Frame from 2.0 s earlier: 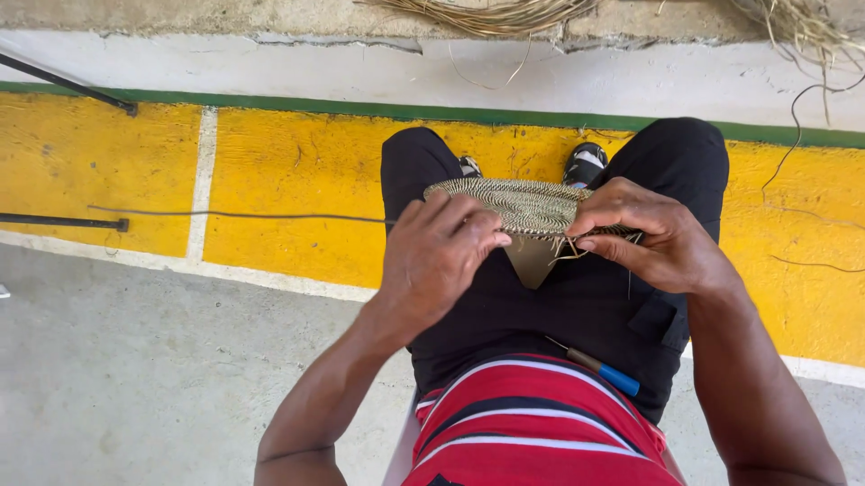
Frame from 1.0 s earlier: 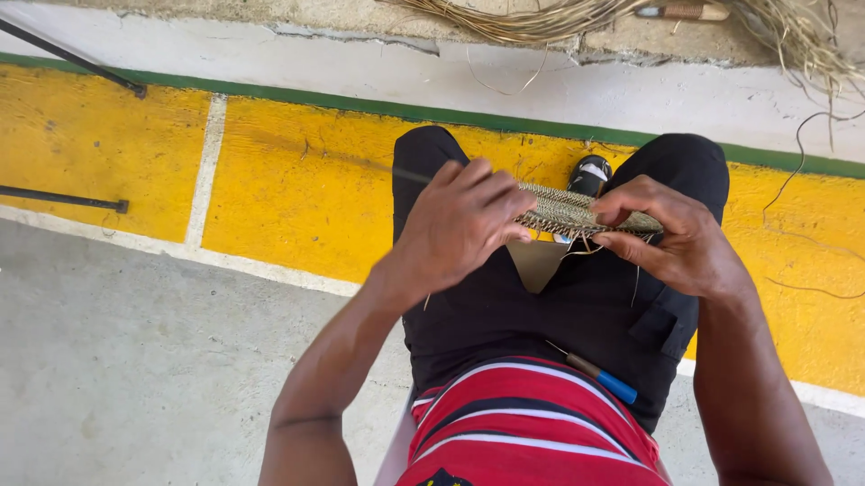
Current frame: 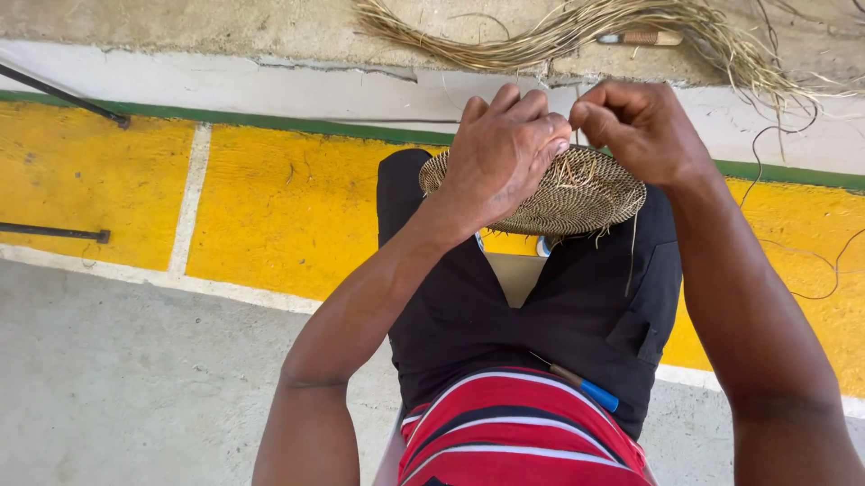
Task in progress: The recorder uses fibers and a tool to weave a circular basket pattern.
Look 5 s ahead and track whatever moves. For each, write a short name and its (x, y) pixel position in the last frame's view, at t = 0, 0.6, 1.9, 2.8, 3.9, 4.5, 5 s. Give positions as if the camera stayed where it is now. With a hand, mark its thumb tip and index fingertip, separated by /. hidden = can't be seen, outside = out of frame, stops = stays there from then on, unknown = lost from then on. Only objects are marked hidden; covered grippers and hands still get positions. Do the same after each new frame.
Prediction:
blue-handled awl: (580, 383) (580, 383) (580, 383) (580, 383) (588, 225) (581, 223) (578, 216)
left hand: (564, 150)/(562, 139) (556, 152)/(574, 140) (565, 142)/(562, 130) (580, 134)/(564, 130) (569, 189)/(554, 165) (564, 183)/(543, 156) (562, 188)/(547, 155)
right hand: (580, 111)/(580, 126) (597, 166)/(583, 154) (582, 156)/(592, 159) (583, 364)/(584, 353) (585, 229)/(587, 194) (584, 229)/(577, 187) (581, 220)/(572, 187)

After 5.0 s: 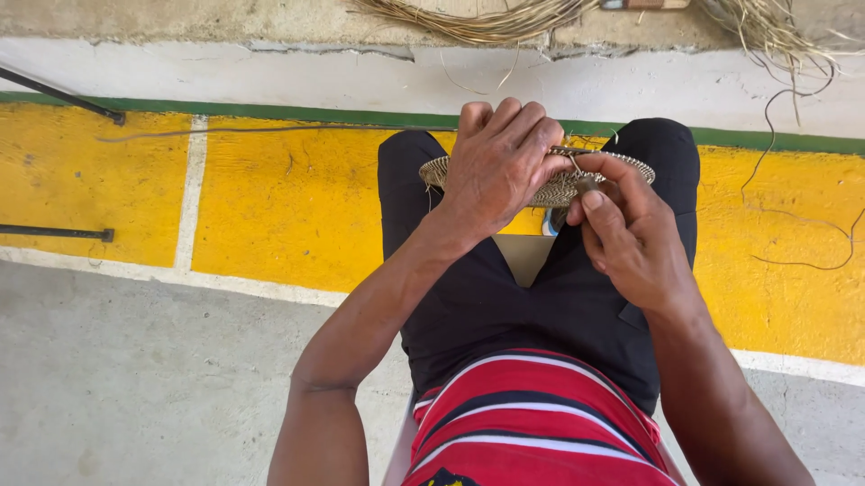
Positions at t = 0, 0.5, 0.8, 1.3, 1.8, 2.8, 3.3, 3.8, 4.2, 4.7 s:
blue-handled awl: (589, 192) (584, 189) (585, 192) (579, 190) (577, 191) (583, 356) (575, 365) stops
left hand: (570, 163)/(554, 128) (564, 169)/(550, 125) (562, 170)/(546, 122) (562, 169)/(546, 122) (565, 166)/(546, 127) (569, 165)/(558, 143) (557, 144)/(562, 137) (557, 140)/(573, 133) (555, 135)/(589, 129) (557, 139)/(593, 127)
right hand: (592, 196)/(581, 162) (583, 197)/(576, 164) (580, 202)/(573, 162) (581, 199)/(569, 159) (570, 196)/(571, 162) (595, 339)/(597, 327) (596, 124)/(596, 136) (617, 103)/(610, 127) (596, 167)/(599, 149) (592, 153)/(603, 146)

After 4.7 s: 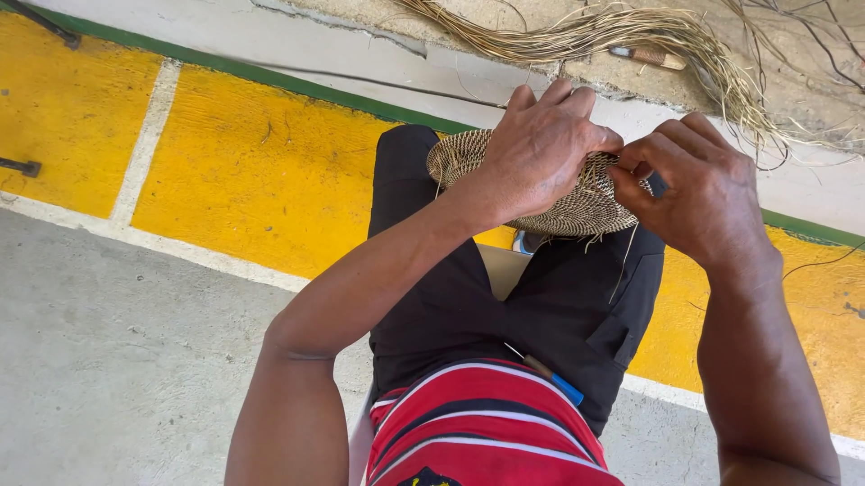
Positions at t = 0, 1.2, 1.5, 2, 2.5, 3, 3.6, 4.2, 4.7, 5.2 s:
round woven basket: (541, 182) (546, 182) (550, 183) (550, 178) (552, 175) (555, 175) (561, 181) (556, 180) (562, 183) (559, 189)
blue-handled awl: (549, 375) (549, 375) (549, 375) (549, 375) (549, 375) (549, 375) (549, 375) (535, 372) (548, 351) (610, 219)
left hand: (582, 154)/(617, 149) (585, 145)/(586, 138) (590, 144)/(586, 144) (583, 139)/(594, 120) (574, 137)/(580, 117) (587, 125)/(606, 109) (615, 143)/(598, 120) (598, 137)/(589, 137) (597, 145)/(599, 144) (588, 161)/(596, 158)
right hand: (615, 172)/(627, 167) (617, 131)/(600, 128) (604, 123)/(598, 136) (607, 148)/(601, 139) (602, 152)/(601, 135) (601, 149)/(605, 134) (608, 147)/(613, 132) (542, 379)/(539, 363) (553, 356)/(560, 340) (612, 221)/(616, 191)

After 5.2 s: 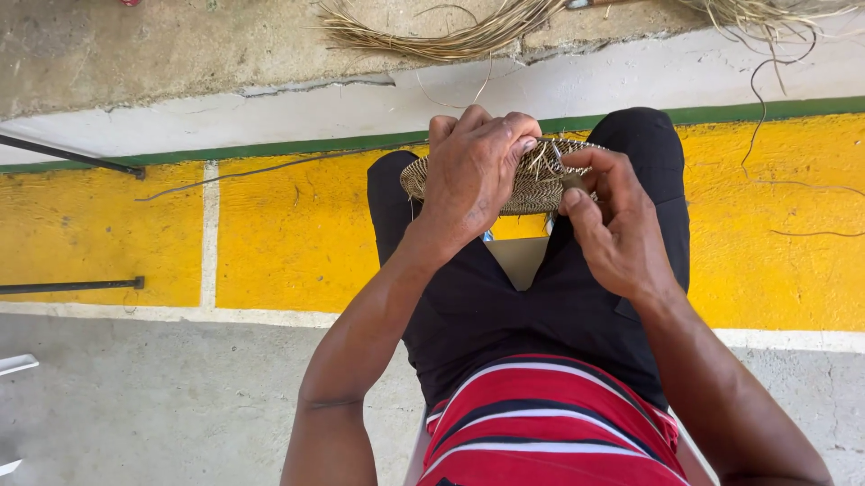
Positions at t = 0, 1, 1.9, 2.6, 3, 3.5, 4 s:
blue-handled awl: (574, 189) (574, 217) (575, 305) (603, 369) stops
left hand: (529, 142)/(536, 136) (533, 148)/(541, 140) (523, 160)/(530, 144) (535, 139)/(545, 130) (535, 150)/(550, 126) stops
right hand: (573, 191)/(571, 160) (577, 184)/(562, 164) (572, 319)/(571, 274) (738, 102)/(722, 100) outside unknown

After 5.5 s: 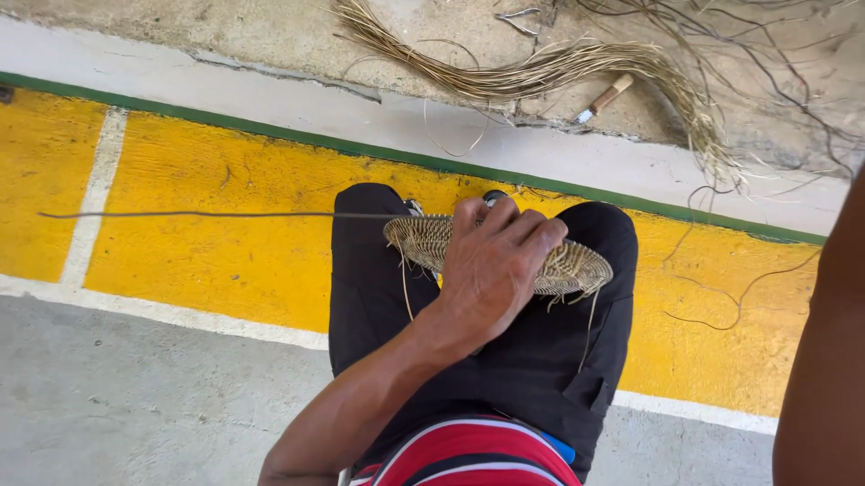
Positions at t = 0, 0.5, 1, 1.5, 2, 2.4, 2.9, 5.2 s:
round woven basket: (499, 255) (487, 268) (497, 274) (496, 279) (494, 282) (497, 270) (497, 270) (497, 277)
long pale fiber strand: hidden (703, 258) (575, 223) (475, 165) (548, 198) (738, 287) (652, 423) (577, 334)
left hand: (544, 246)/(561, 227) (546, 236)/(566, 199) (549, 240)/(551, 229) (544, 235)/(569, 182) (542, 233)/(561, 182) (541, 238)/(539, 226) (538, 240)/(539, 229) (558, 268)/(554, 253)

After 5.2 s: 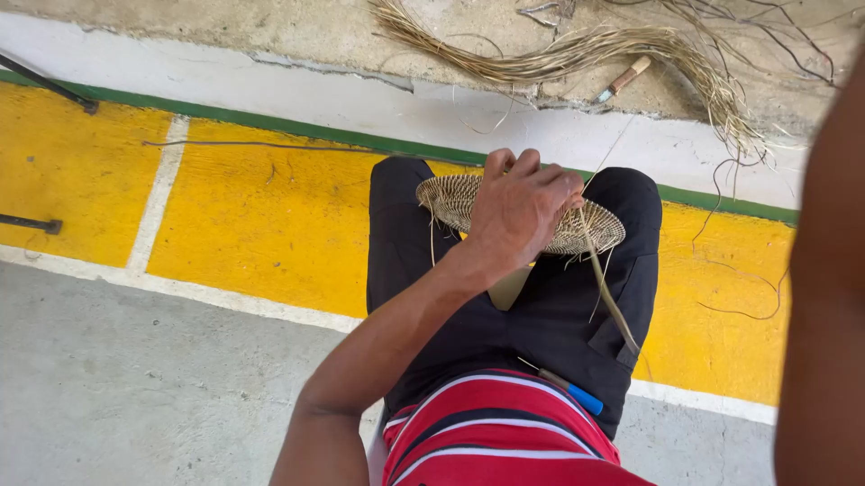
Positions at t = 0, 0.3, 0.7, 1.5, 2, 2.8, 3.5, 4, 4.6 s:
long pale fiber strand: (597, 263) (588, 265) (779, 198) (772, 213) (627, 151) (764, 317) (832, 290) (575, 446) (497, 419)
left hand: (577, 201)/(573, 189) (577, 199)/(578, 182) (572, 198)/(580, 172) (573, 201)/(580, 170) (561, 188)/(585, 172) (563, 181)/(575, 173) (563, 184)/(573, 180) (561, 189)/(589, 174) (564, 193)/(588, 188)

